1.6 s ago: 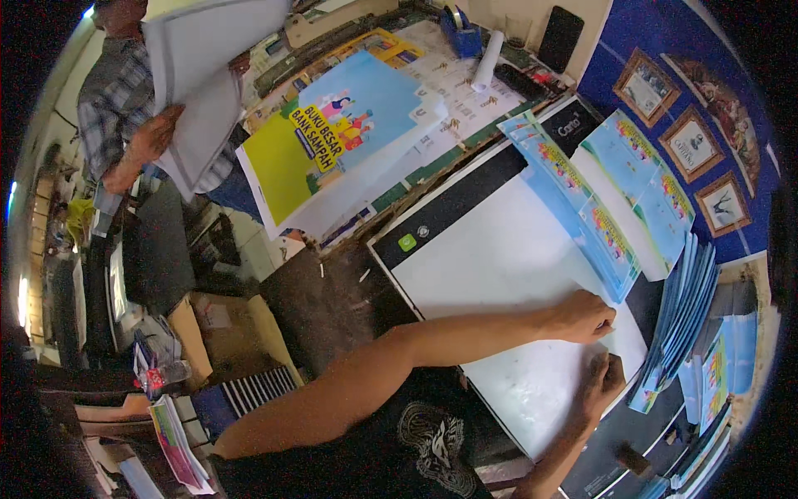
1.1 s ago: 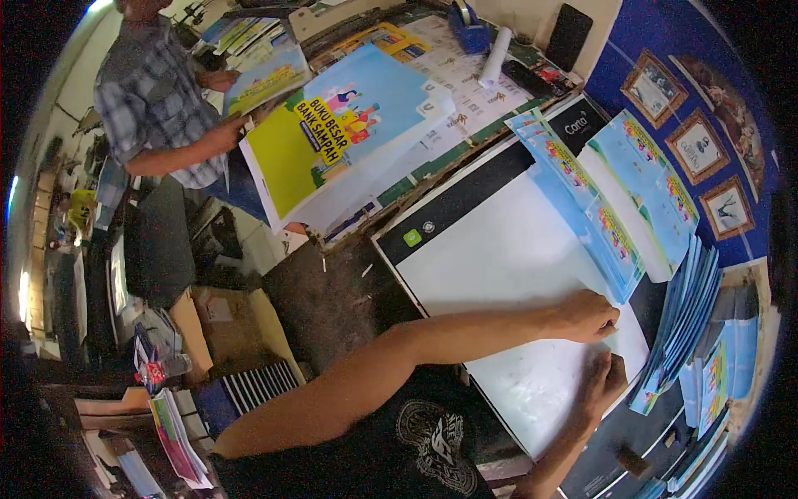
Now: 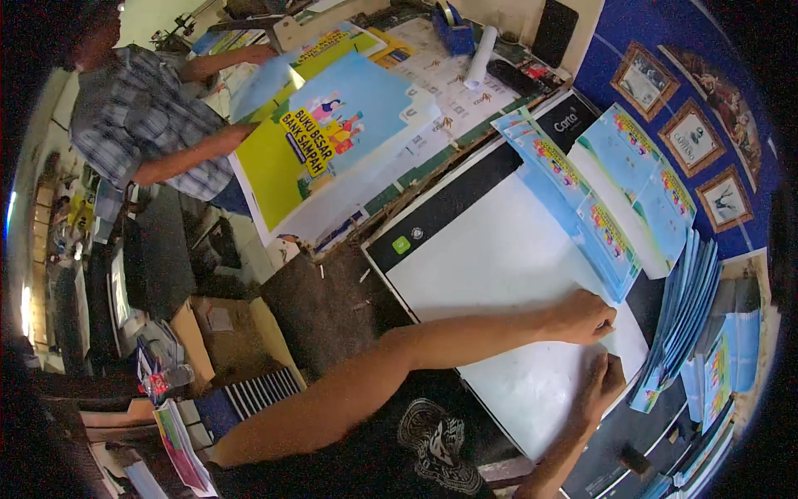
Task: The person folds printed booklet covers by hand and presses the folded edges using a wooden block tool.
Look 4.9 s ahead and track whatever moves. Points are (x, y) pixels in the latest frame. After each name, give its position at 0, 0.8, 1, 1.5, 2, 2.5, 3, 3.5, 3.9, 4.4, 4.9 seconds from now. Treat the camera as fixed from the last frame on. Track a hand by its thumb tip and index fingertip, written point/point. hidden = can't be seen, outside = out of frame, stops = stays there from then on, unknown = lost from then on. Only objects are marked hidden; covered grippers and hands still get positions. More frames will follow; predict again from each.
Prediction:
left hand: (608, 331)/(601, 325) (615, 319)/(609, 314) stops
right hand: (607, 353)/(596, 362) (650, 383)/(659, 377) (645, 378)/(657, 372) (625, 357)/(611, 372) stops

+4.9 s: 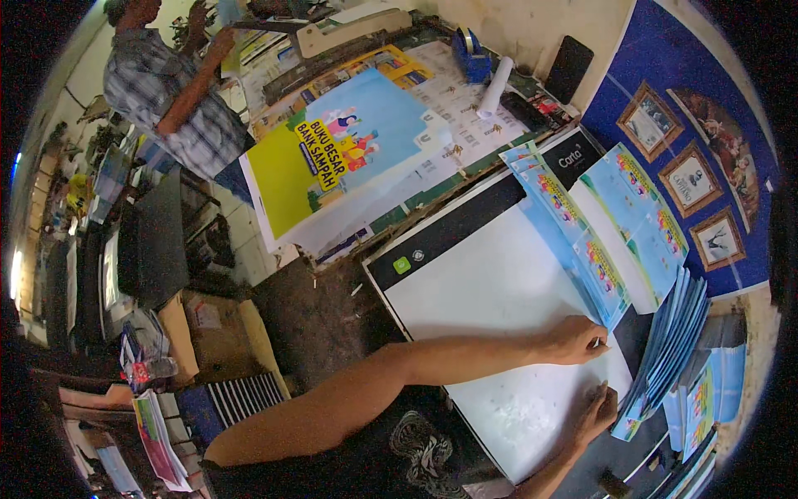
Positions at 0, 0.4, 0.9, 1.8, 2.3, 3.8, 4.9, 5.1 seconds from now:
blue printed folded booklet cover: hidden hidden hidden (679, 361) (631, 349) (563, 442) (571, 397) (582, 403)
left hand: (607, 349)/(598, 344) (606, 349)/(599, 345) (606, 357)/(601, 352) (601, 331)/(591, 330) (602, 374)/(589, 384) (581, 416)/(604, 395) (545, 381)/(542, 381) (558, 382)/(554, 379)
right hand: (607, 384)/(595, 394) (608, 384)/(595, 394) (606, 393)/(595, 401) (649, 401)/(658, 401) (559, 402)/(585, 392) outside/(585, 465) (524, 467)/(549, 452) (560, 423)/(601, 418)

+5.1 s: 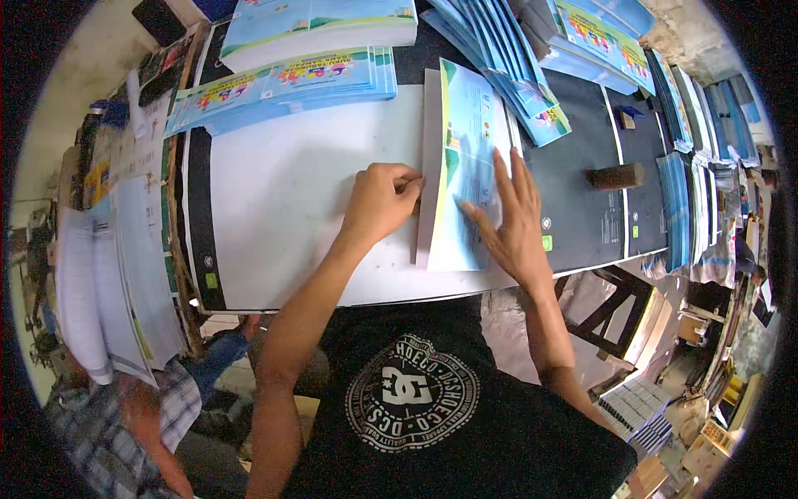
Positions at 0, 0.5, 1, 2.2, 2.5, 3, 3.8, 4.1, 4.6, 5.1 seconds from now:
blue printed folded booklet cover: (465, 165) (464, 162) (474, 168) (444, 168) (443, 161) (441, 169) (436, 154) (433, 151) (440, 149) (440, 149)
left hand: (419, 179)/(418, 180) (426, 171)/(422, 174) (444, 186)/(416, 175) (421, 165)/(407, 172) (423, 159)/(412, 163) (406, 201)/(405, 205) (402, 183)/(399, 186) stops
right hand: (470, 203)/(501, 153) (454, 207)/(474, 160) (457, 220)/(483, 163) (439, 213)/(456, 162) (437, 209)/(457, 158) (439, 216)/(460, 160) (446, 267)/(426, 248) (448, 267)/(428, 251) (447, 268)/(426, 247) (443, 268)/(422, 245)

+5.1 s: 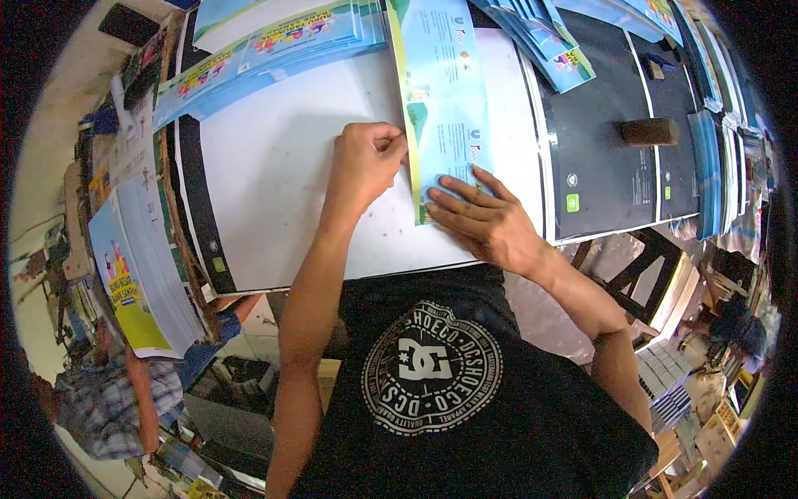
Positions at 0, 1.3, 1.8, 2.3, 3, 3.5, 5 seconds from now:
blue printed folded booklet cover: (444, 100) (444, 120) (446, 127) (445, 125) (447, 125) stops
brown wooden block: (648, 131) (648, 131) (648, 131) (648, 131) (648, 131) (648, 131) (486, 50)
left hand: (407, 138)/(405, 145) (417, 137)/(402, 148) (419, 140)/(402, 149) (429, 192)/(437, 104) stops
right hand: (457, 232)/(433, 208) (466, 192)/(459, 147) unknown

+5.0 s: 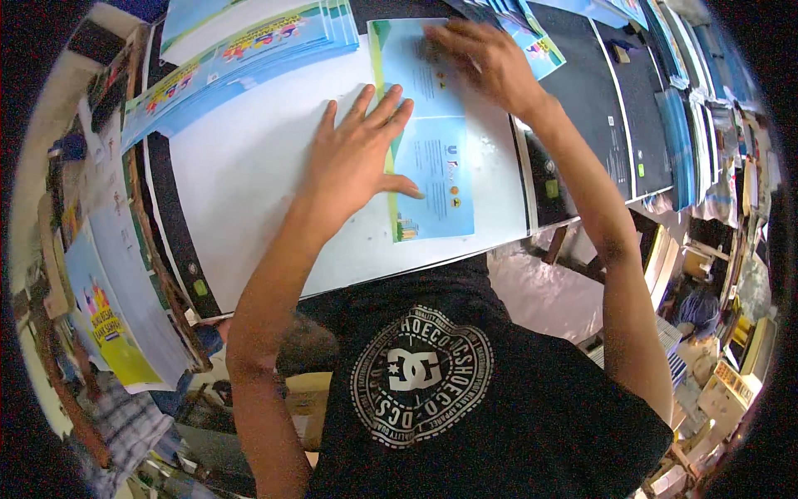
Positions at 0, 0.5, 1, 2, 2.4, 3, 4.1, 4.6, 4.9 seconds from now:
blue printed folded booklet cover: (425, 122) (417, 121) (417, 122) (418, 239) (447, 190) (447, 182) (193, 97) (217, 89) (201, 68)
brown wooden block: (456, 45) (476, 185) (502, 222) (619, 92) (567, 124) (561, 93) (570, 100) stops
left hand: (410, 195)/(408, 103) (402, 192)/(400, 104) (423, 187)/(409, 107) (349, 304)/(362, 268) (394, 261)/(344, 212) (399, 257)/(355, 209) (212, 108)/(231, 115) (221, 109)/(237, 120) (232, 90)/(231, 86)
right hand: (452, 61)/(430, 29) (487, 202)/(452, 182) (504, 250)/(484, 223) (594, 79)/(605, 58) (529, 126)/(547, 93) (547, 91)/(561, 73) (566, 96)/(575, 86) (566, 99)/(576, 89) (560, 104)/(577, 88)

